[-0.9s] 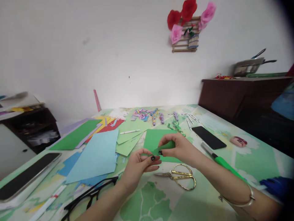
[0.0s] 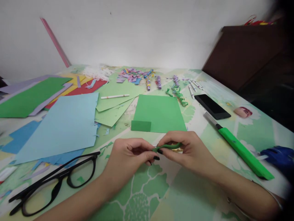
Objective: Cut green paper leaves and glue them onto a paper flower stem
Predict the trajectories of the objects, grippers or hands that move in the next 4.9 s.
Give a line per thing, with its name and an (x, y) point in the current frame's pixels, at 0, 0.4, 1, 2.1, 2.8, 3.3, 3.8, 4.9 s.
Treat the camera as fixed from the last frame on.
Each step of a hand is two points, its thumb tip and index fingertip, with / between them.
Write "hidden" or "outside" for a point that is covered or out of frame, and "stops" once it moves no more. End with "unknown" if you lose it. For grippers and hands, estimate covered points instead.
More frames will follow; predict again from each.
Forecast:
gold-handled scissors: (175, 150) (175, 150) (170, 148) (165, 151) (164, 151) (164, 150) (164, 150) (163, 154)
green paper strip: (165, 147) (167, 140) (153, 123) (153, 122) (154, 122) (153, 122) (152, 122) hidden
left hand: (158, 155)/(157, 155) (156, 147)/(156, 148) (144, 130)/(141, 131) (143, 130)/(141, 131) (144, 131)/(140, 132) (144, 131)/(140, 132) (144, 132)/(139, 132) (146, 131)/(145, 132)
right hand: (164, 150)/(157, 151) (165, 143)/(161, 138) (182, 155)/(172, 146) (152, 158)/(167, 160) (149, 157)/(162, 159) (149, 157)/(161, 158) (148, 155)/(163, 159) (171, 150)/(164, 154)

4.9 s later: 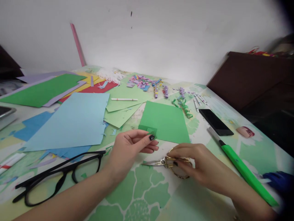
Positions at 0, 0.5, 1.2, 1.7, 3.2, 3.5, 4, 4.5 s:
small green paper leaf piece: (153, 134) (166, 152) (165, 150) (165, 151) (165, 152) (165, 153) (162, 154) (162, 148)
left hand: (155, 136)/(154, 137) (168, 157)/(169, 156) (163, 152)/(169, 158) (166, 157)/(170, 155) (165, 156)/(170, 158) (165, 156)/(170, 158) (162, 150)/(162, 158) (165, 149)/(163, 150)
right hand: (177, 159)/(169, 162) (170, 151)/(166, 151) (168, 150)/(165, 144) (168, 149)/(166, 145) (167, 149)/(165, 147) (167, 149)/(165, 149) (165, 151)/(166, 155) (166, 150)/(166, 154)

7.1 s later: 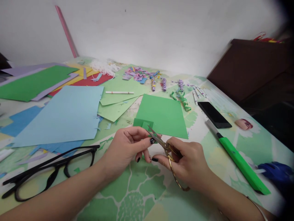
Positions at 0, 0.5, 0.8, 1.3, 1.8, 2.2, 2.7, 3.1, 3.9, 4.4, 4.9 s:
gold-handled scissors: (169, 150) (170, 152) (169, 154) (169, 155) (173, 153) (173, 147) (179, 145) (183, 143) (184, 142) (183, 142) (177, 148)
small green paper leaf piece: (153, 139) (151, 143) (150, 146) (147, 148) (149, 146) (161, 154) (164, 153) (166, 148) (167, 146) (167, 146) (162, 149)
left hand: (155, 139)/(153, 140) (151, 144)/(153, 144) (146, 147)/(153, 147) (146, 149)/(149, 151) (147, 147)/(152, 149) (153, 153)/(159, 155) (162, 159)/(161, 152) (153, 148)/(154, 148) (145, 142)/(149, 146) (151, 138)/(152, 142) (167, 153)/(162, 154)
right hand: (155, 157)/(170, 157) (157, 159)/(173, 159) (156, 161)/(173, 160) (156, 164)/(171, 161) (160, 158)/(175, 160) (164, 147)/(164, 158) (166, 151)/(169, 154) (169, 149)/(170, 150) (169, 144)/(171, 147) (169, 145)/(171, 148) (163, 153)/(167, 156)

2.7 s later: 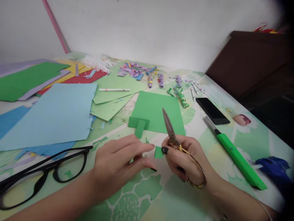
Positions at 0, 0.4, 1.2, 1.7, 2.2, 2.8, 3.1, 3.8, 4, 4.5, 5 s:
gold-handled scissors: (175, 144) (179, 142) (180, 141) (179, 141) (173, 147) (174, 149) (166, 148) (165, 149) (166, 149) (167, 152) (168, 150)
small green paper leaf piece: (159, 152) (161, 147) (162, 145) (162, 145) (157, 148) (152, 139) (148, 136) (149, 137) (148, 138) (147, 143) (146, 144)
left hand: (156, 159)/(156, 152) (148, 147)/(149, 148) (139, 141)/(143, 145) (145, 138)/(146, 142) (162, 152)/(158, 154) (154, 142)/(156, 146) (151, 137)/(154, 139) (152, 138)/(155, 140) (153, 139)/(154, 140) (149, 144)/(155, 143) (150, 145)/(153, 146)
right hand: (161, 150)/(164, 154) (164, 148)/(166, 149) (165, 143)/(167, 146) (165, 144)/(167, 147) (158, 152)/(162, 156) (164, 152)/(171, 156) (162, 154)/(168, 156) (161, 151)/(168, 154) (162, 151)/(168, 155) (165, 153)/(173, 158) (166, 151)/(173, 158)

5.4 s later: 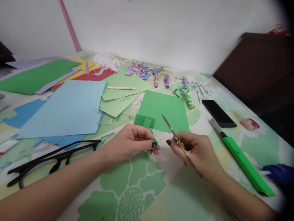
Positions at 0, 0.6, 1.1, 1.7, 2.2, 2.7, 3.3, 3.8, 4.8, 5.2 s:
gold-handled scissors: (180, 144) (175, 145) (180, 139) (171, 145) (169, 146) (170, 147) (173, 147) (172, 150) (173, 148) (172, 147)
small green paper leaf piece: (154, 142) (162, 147) (164, 138) (153, 124) (154, 125) (154, 126) (153, 131) (150, 134) (155, 130) (155, 128)
left hand: (158, 144)/(159, 148) (161, 150)/(162, 151) (166, 141)/(166, 144) (154, 127)/(153, 128) (157, 127)/(159, 129) (157, 128)/(158, 129) (154, 133)/(154, 136) (149, 137)/(152, 141) (156, 133)/(159, 136) (156, 130)/(161, 132)
right hand: (170, 143)/(175, 151) (165, 151)/(165, 149) (165, 142)/(168, 142) (164, 146)/(174, 154) (163, 145)/(171, 154) (164, 145)/(172, 155) (167, 147)/(179, 155) (167, 151)/(177, 159) (166, 149)/(176, 158) (165, 147)/(172, 156)

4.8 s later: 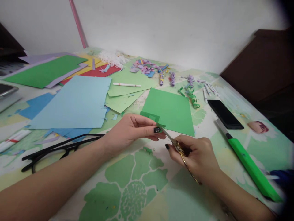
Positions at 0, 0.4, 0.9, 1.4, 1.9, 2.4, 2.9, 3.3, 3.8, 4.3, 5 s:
small green paper leaf piece: (160, 127) (160, 125) (162, 127) (160, 129) (157, 131) (157, 132) (158, 133) stops
left hand: (161, 129)/(164, 133) (161, 127)/(166, 129) (162, 130)/(167, 129) (159, 132)/(163, 133) (154, 134)/(159, 134) (153, 135)/(159, 134) (154, 136)/(162, 138) (154, 137)/(163, 139) (154, 139)/(165, 140) (155, 138)/(165, 138) (156, 135)/(161, 135)
right hand: (169, 146)/(180, 156) (169, 144)/(175, 153) (168, 144)/(174, 151) (169, 144)/(175, 152) (168, 145)/(176, 153) (169, 146)/(178, 153) (167, 146)/(176, 152) (167, 146)/(176, 151) (168, 145)/(175, 151) (168, 145)/(176, 151) (170, 141)/(179, 148)

